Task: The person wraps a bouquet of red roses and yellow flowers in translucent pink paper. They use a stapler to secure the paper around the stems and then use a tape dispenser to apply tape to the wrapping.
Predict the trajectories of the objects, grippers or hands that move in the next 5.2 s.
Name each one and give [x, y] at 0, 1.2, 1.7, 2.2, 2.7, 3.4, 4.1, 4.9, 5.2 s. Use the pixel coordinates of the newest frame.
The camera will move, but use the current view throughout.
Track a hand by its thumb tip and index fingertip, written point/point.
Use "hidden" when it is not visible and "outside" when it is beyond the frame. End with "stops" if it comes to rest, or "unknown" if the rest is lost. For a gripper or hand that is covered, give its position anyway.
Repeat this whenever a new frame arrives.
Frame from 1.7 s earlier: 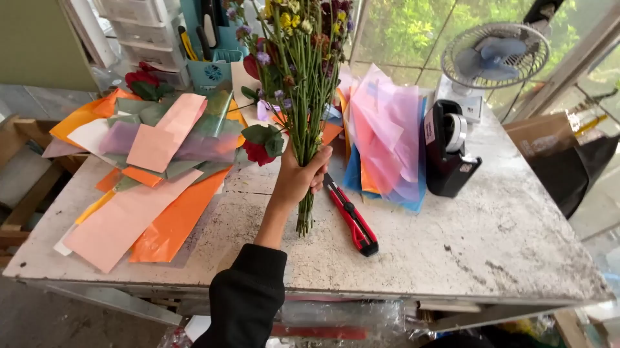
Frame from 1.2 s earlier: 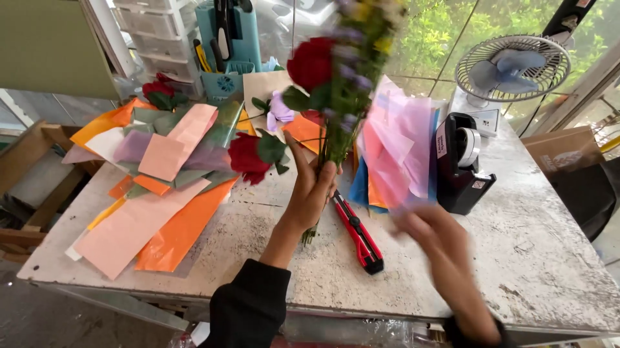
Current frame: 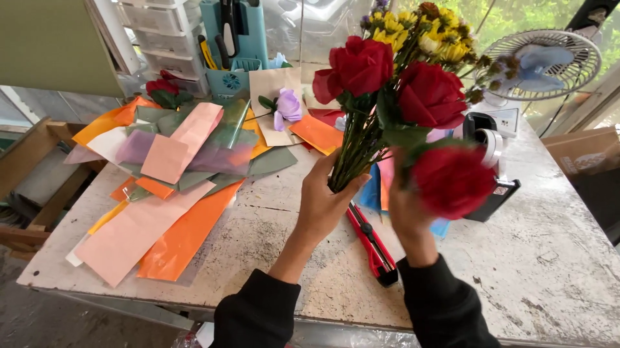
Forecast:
bouquet of red roses and yellow flowers: [378, 118] [367, 126] [357, 128] [352, 130] [356, 131] [353, 124] [358, 123] [366, 117] [365, 115]
left hand: [364, 177]/[345, 148] [327, 162]/[314, 139] [327, 162]/[313, 139] [324, 163]/[310, 137] [325, 163]/[310, 139] [326, 162]/[302, 139] [326, 164]/[304, 136] [332, 166]/[301, 140] [332, 166]/[300, 139]
right hand: [389, 158]/[414, 154] [379, 160]/[384, 156] [365, 162]/[363, 159] [356, 161]/[352, 163] [349, 171]/[351, 170] [358, 173]/[356, 172] [368, 129]/[377, 126] [370, 127]/[376, 126] [369, 123]/[374, 121]

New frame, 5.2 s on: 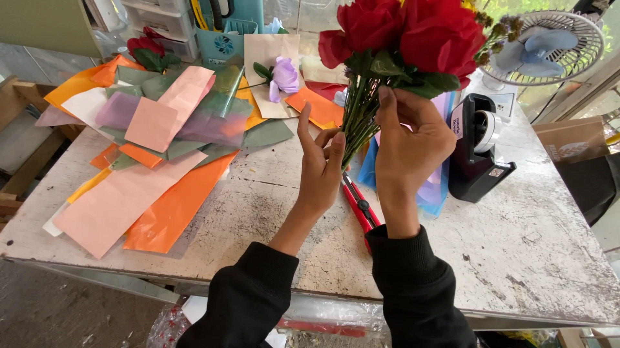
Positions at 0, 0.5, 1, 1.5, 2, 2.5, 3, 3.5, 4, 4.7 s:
bouquet of red roses and yellow flowers: [378, 83] [376, 86] [379, 92] [379, 91] [377, 97] [372, 96] [343, 88] [333, 95] [337, 166] [326, 183]
left hand: [337, 137]/[304, 108] [336, 136]/[304, 108] [339, 137]/[306, 107] [339, 135]/[304, 106] [335, 134]/[303, 108] [336, 135]/[303, 108] [335, 130]/[292, 103] [336, 144]/[289, 123] [340, 216]/[290, 195] [313, 220]/[280, 196]
right hand: [383, 91]/[389, 89] [366, 107]/[369, 105] [376, 117]/[379, 113] [370, 114]/[374, 114] [369, 128]/[377, 130] [374, 122]/[383, 129] [443, 144]/[442, 155] [458, 152]/[453, 163] [471, 156]/[462, 163] [454, 157]/[451, 151]

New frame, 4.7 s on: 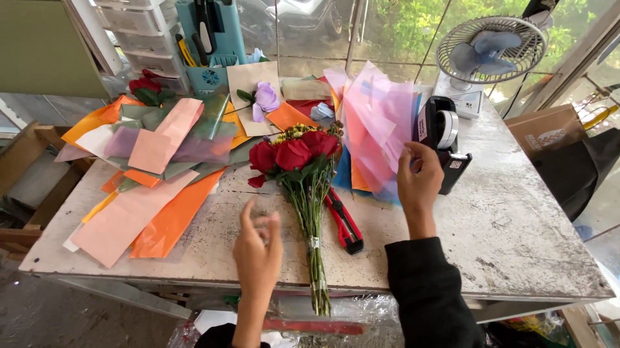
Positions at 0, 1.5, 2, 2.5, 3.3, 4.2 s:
translucent pink wrapping sheet: [378, 121] [226, 285] [217, 295] [227, 295] [236, 289] [242, 265]
left hand: [280, 213]/[255, 197] [244, 329]/[223, 299] [217, 324]/[192, 305] [225, 325]/[199, 307] [231, 314]/[205, 295] [239, 281]/[203, 269]
right hand: [405, 151]/[403, 146] outside [390, 238]/[401, 220] [389, 239]/[388, 226] [390, 239]/[386, 230] [389, 250]/[386, 241]

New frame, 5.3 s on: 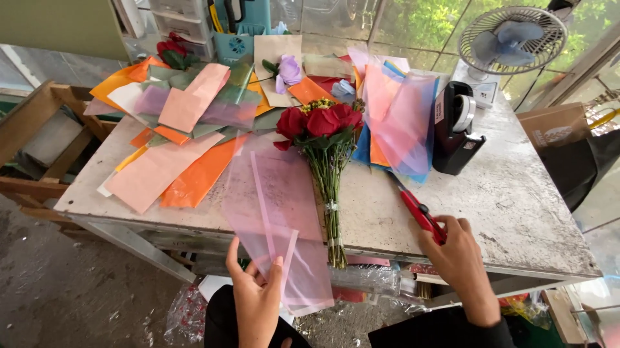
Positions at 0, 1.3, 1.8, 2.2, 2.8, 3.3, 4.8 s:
red and black box cutter: [418, 210] [447, 206] [492, 190] [496, 179] stops
left hand: [278, 261]/[238, 239] [282, 261]/[236, 240] [282, 261]/[235, 241] [284, 260]/[234, 243] [295, 267]/[246, 248] [289, 265]/[249, 245] [264, 275]/[263, 270]
right hand: [421, 232]/[431, 223] [443, 227]/[448, 220] [488, 201]/[504, 192] [516, 179]/[538, 177] [385, 339]/[386, 322] [381, 345]/[386, 326] [331, 214]/[336, 213]

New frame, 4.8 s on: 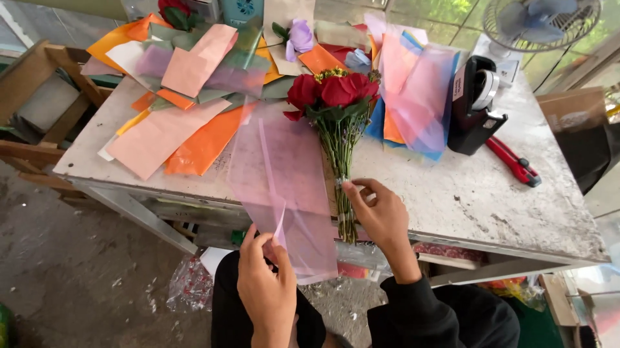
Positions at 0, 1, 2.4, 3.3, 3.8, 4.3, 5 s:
bouquet of red roses and yellow flowers: [337, 129] [351, 124] [304, 146] [307, 145] [311, 145] [311, 145] [313, 138]
translucent pink wrapping sheet: [284, 189] [298, 197] [311, 188] [315, 187] [320, 187] stops
left hand: [275, 247]/[272, 242] [273, 245]/[271, 233] [277, 230]/[247, 216] [285, 229]/[251, 214] [276, 229]/[268, 212] [308, 211]/[287, 193] [307, 220]/[317, 201]
right hand: [346, 188]/[349, 189] [358, 219]/[377, 201] [314, 221]/[329, 203] [319, 216]/[333, 200] [339, 213]/[343, 206] [330, 229]/[342, 220] [336, 218]/[343, 219]

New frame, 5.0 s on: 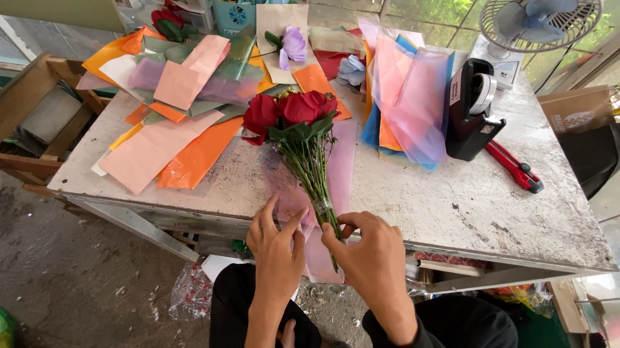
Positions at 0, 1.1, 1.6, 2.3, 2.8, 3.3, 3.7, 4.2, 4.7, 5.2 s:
translucent pink wrapping sheet: [312, 195] [310, 201] [311, 201] [320, 197] [320, 197] [331, 187] stops
left hand: [297, 231]/[308, 211] [301, 247]/[289, 233] [302, 250]/[292, 236] [300, 240]/[303, 226] [297, 238]/[310, 221] [302, 220]/[332, 220] [302, 220]/[314, 227] [303, 219]/[314, 229] [304, 223]/[315, 225] [314, 218]/[317, 223]
right hand: [324, 230]/[333, 230] [321, 245]/[330, 236] [317, 249]/[326, 237] [325, 236]/[324, 239] [315, 247]/[326, 236] [319, 250]/[327, 240] [321, 250]/[327, 240] [348, 238]/[346, 244] [336, 240]/[334, 236] [341, 237]/[337, 234]

